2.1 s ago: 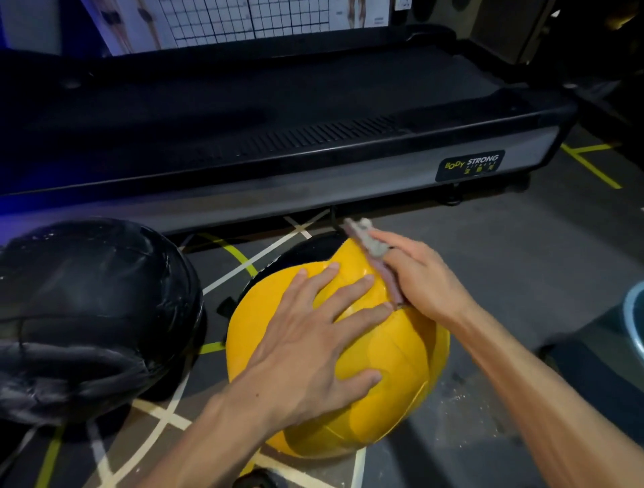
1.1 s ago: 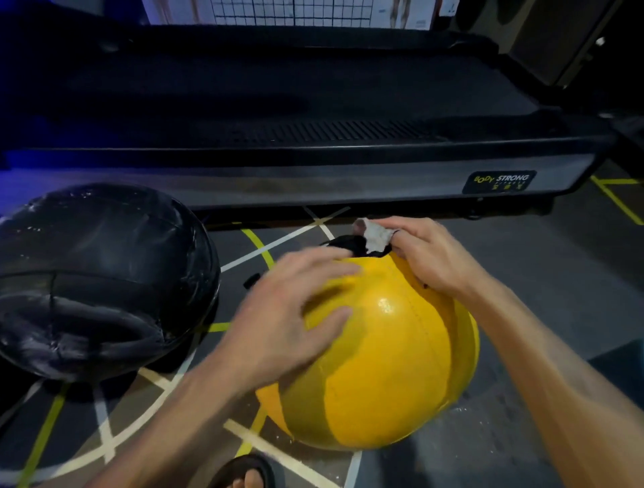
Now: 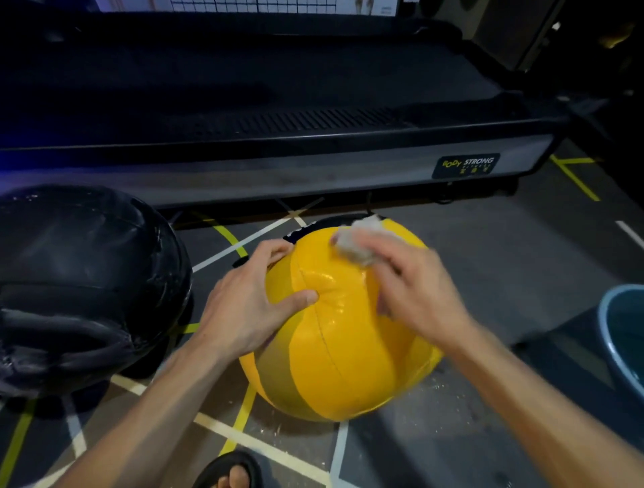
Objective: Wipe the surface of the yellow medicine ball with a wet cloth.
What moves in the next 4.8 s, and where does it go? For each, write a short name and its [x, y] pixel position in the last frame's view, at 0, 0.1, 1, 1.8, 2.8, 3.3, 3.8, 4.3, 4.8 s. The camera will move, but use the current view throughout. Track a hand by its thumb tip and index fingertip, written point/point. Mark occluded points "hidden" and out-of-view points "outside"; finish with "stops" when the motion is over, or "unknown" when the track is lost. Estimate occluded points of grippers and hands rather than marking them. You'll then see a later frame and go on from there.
yellow 2KG medicine ball: [342, 317] [344, 313] [313, 265] [312, 270] [390, 204] [347, 248] [339, 251] [329, 255] [332, 265]
grey and purple cloth: [360, 241] [346, 330] [401, 282] [384, 313] [469, 276] [434, 269] [383, 238] [388, 320] [375, 245]
left hand: [317, 295]/[291, 239] [308, 283]/[287, 233] [322, 237]/[315, 181] [310, 253]/[303, 192] [326, 184]/[296, 149] [325, 224]/[298, 167] [326, 237]/[307, 186] [303, 243]/[292, 191] [295, 277]/[285, 215]
right hand: [375, 256]/[346, 239] [346, 344]/[320, 325] [408, 268]/[403, 258] [394, 299]/[382, 294] [491, 243]/[464, 234] [426, 273]/[433, 256] [356, 248]/[362, 216] [414, 290]/[396, 292] [366, 255]/[358, 223]

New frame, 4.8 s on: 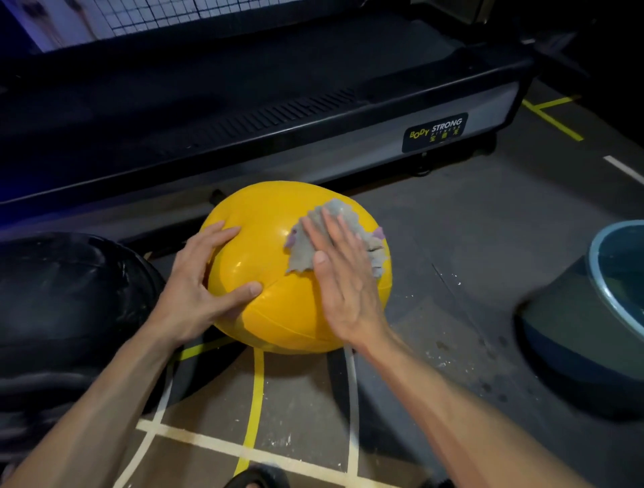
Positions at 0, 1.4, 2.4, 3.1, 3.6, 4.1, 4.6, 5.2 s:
yellow 2KG medicine ball: [294, 267] [265, 315] [277, 355] [284, 360] [268, 311] [272, 301] [303, 290] [278, 267]
grey and purple cloth: [334, 237] [323, 255] [289, 289] [372, 270] [392, 347] [384, 325] [416, 268] [382, 235]
left hand: [255, 289]/[238, 225] [218, 292]/[212, 241] [243, 399]/[242, 333] [195, 261]/[201, 271] [260, 252]/[239, 192] [246, 293]/[235, 225] [268, 282]/[258, 225] [225, 233]/[218, 201]
right hand: [325, 250]/[314, 217] [299, 263]/[278, 257] [283, 313]/[257, 288] [373, 277]/[357, 269] [394, 325]/[382, 322] [379, 296]/[369, 305] [419, 256]/[410, 241] [382, 235]/[373, 219]

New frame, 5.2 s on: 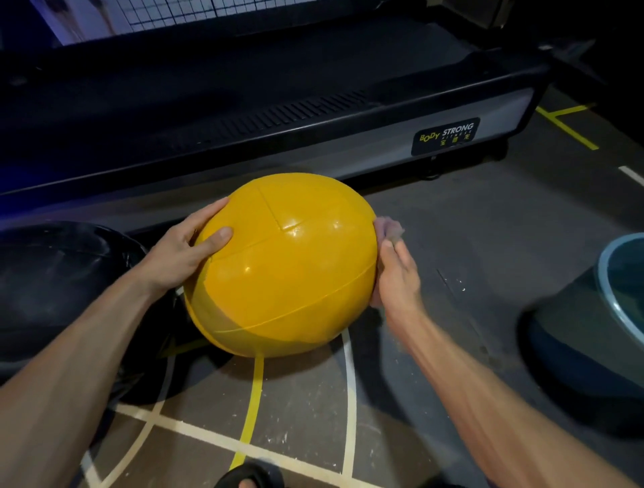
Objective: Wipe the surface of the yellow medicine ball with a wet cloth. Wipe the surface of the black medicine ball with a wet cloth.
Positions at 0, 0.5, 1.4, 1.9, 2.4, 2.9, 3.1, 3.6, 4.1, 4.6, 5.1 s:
yellow 2KG medicine ball: [283, 265] [299, 255] [318, 260] [362, 311] [372, 316] [332, 245] [317, 225] [306, 226] stops
grey and purple cloth: [387, 237] [396, 246] [369, 195] [406, 223] [434, 225] [422, 283] [371, 268] [349, 272] [241, 293] outside [4, 482]
black MOUNTSEA medicine ball: [52, 317] [52, 317] [52, 317] [52, 317] [52, 317] [52, 317] [52, 317] [52, 317] [52, 317] [52, 317] [34, 331]
left hand: [232, 229]/[227, 197] [264, 201]/[250, 178] [289, 212]/[282, 188] [307, 328]/[319, 302] [265, 323]/[255, 352] [295, 171]/[293, 190] [266, 199]/[269, 201] [235, 241]/[212, 203] [19, 370]/[48, 326] unknown
right hand: [387, 237]/[379, 221] [388, 252]/[388, 237] [357, 212]/[347, 195] [412, 231]/[389, 220] [438, 228]/[420, 218] [435, 261]/[421, 258] [387, 249]/[377, 246] [358, 245]/[340, 236] [242, 230]/[205, 234] unknown

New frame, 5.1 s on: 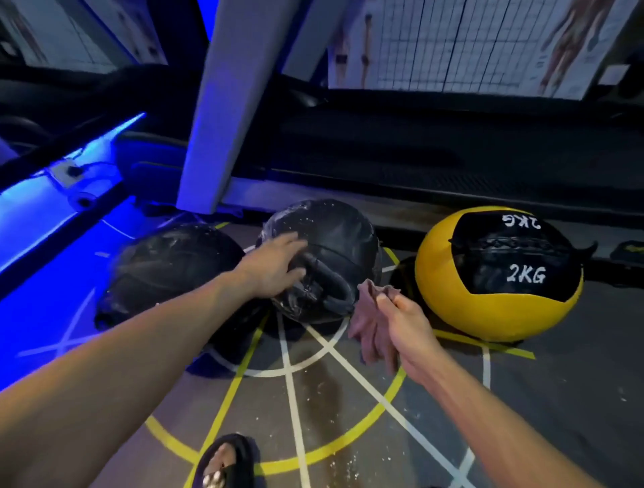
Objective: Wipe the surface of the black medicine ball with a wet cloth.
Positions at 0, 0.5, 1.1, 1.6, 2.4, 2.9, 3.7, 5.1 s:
grey and purple cloth: [373, 322] [398, 321] [440, 398] [404, 431] [354, 427] outside outside [344, 357]
black MOUNTSEA medicine ball: [320, 260] [326, 292] [341, 378] [341, 377] [312, 484] [309, 482] [326, 472] [329, 477]
left hand: [302, 270]/[302, 241] [318, 363]/[323, 335] [314, 405]/[322, 355] [291, 357]/[301, 353] [268, 411]/[272, 388] [240, 444]/[253, 406] [277, 432]/[280, 388] [283, 439]/[287, 392]
right hand: [382, 295]/[366, 297] [401, 292]/[387, 297] [438, 354]/[411, 352] [417, 402]/[400, 390] [369, 447]/[354, 422] [313, 426]/[292, 415] outside/[286, 457] [359, 360]/[356, 366]

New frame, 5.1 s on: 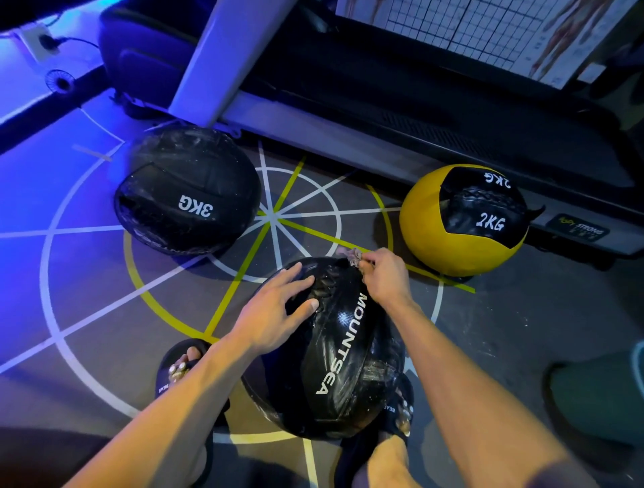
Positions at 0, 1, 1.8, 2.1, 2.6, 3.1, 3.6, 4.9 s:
grey and purple cloth: [353, 259] [346, 281] [363, 301] [301, 356] [349, 330] [361, 297] [365, 299] [372, 315]
black MOUNTSEA medicine ball: [324, 347] [328, 347] [330, 345] [331, 343] [338, 344] [342, 348] [341, 355] [342, 359]
left hand: [315, 301]/[312, 274] [328, 295]/[323, 271] [338, 288]/[331, 268] [337, 286]/[332, 266] [332, 303]/[334, 278] [342, 314]/[341, 287] [341, 324]/[341, 296] [348, 337]/[349, 306]
right hand: [366, 261]/[361, 266] [354, 293]/[348, 289] [370, 301]/[369, 281] [322, 381]/[309, 364] [361, 316]/[359, 313] [375, 292]/[374, 288] [365, 311]/[369, 294] [387, 333]/[372, 310]

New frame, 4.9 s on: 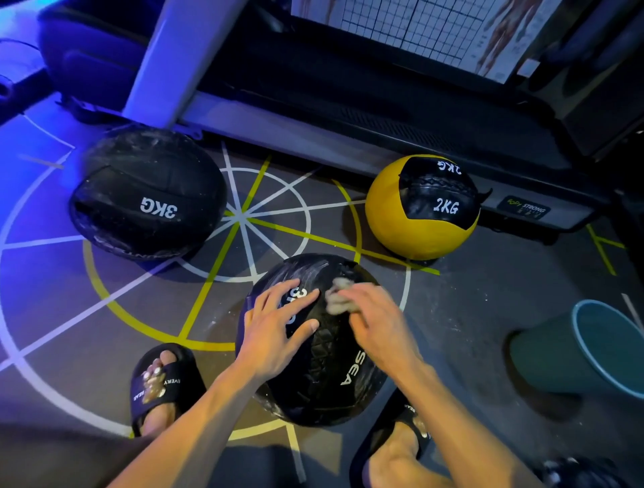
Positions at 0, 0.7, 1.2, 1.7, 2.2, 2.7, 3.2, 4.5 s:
grey and purple cloth: [340, 296] [351, 283] [343, 284] [337, 266] [356, 272] [346, 271] [371, 308] [377, 287]
black MOUNTSEA medicine ball: [314, 339] [320, 340] [317, 341] [319, 341] [322, 344] [327, 344] [326, 337] [326, 329]
left hand: [318, 318]/[318, 289] [321, 326]/[322, 296] [316, 324]/[317, 295] [320, 327]/[321, 299] [327, 331]/[328, 302] [329, 327]/[331, 299] [326, 309]/[325, 284] [314, 294]/[313, 269]
right hand: [355, 310]/[340, 291] [369, 291]/[354, 293] [345, 308]/[331, 289] [338, 277]/[328, 271] [348, 279]/[333, 277] [357, 279]/[338, 284] [350, 331]/[344, 303] [379, 298]/[375, 288]

